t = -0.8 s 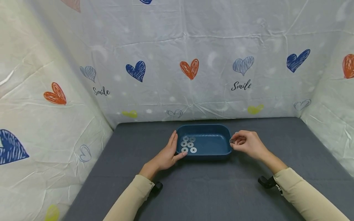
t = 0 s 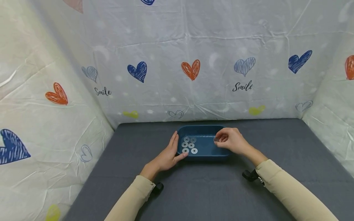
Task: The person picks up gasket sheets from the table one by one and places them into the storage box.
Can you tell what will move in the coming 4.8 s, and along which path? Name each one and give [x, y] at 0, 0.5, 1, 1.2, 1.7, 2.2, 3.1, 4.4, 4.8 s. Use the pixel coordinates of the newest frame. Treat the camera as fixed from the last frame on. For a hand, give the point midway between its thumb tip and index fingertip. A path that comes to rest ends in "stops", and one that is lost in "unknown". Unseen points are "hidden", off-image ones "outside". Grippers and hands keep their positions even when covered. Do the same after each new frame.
silver metal washer: [216, 139] [205, 139] [201, 141] stops
right hand: [203, 140] [193, 139] [189, 140] [189, 141] [187, 140] [192, 141] [216, 143] [227, 141] [224, 139]

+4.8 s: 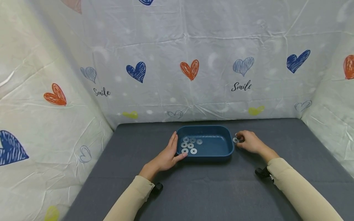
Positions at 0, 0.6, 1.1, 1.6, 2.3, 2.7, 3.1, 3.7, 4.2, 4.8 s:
silver metal washer: [236, 140] [236, 141] [237, 140] [240, 141] [234, 140] [226, 141] [217, 141] [204, 145] [200, 147] [198, 146]
right hand: [223, 138] [221, 139] [222, 141] [226, 141] [220, 140] [213, 142] [204, 142] [191, 146] [187, 146] [187, 144]

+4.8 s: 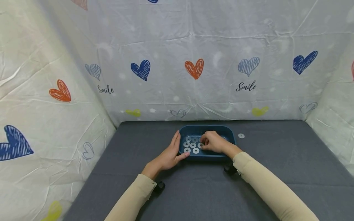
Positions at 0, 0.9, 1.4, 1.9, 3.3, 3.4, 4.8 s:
right hand: [189, 143] [208, 143] [219, 141] [228, 138] stops

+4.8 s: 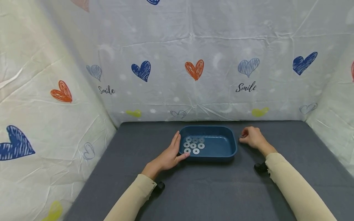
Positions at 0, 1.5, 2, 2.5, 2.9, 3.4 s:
silver metal washer: [242, 136] [227, 139] [214, 144] [209, 148] [209, 146] [208, 144]
right hand: [228, 137] [213, 140] [202, 144] [196, 147] [195, 145] [195, 143]

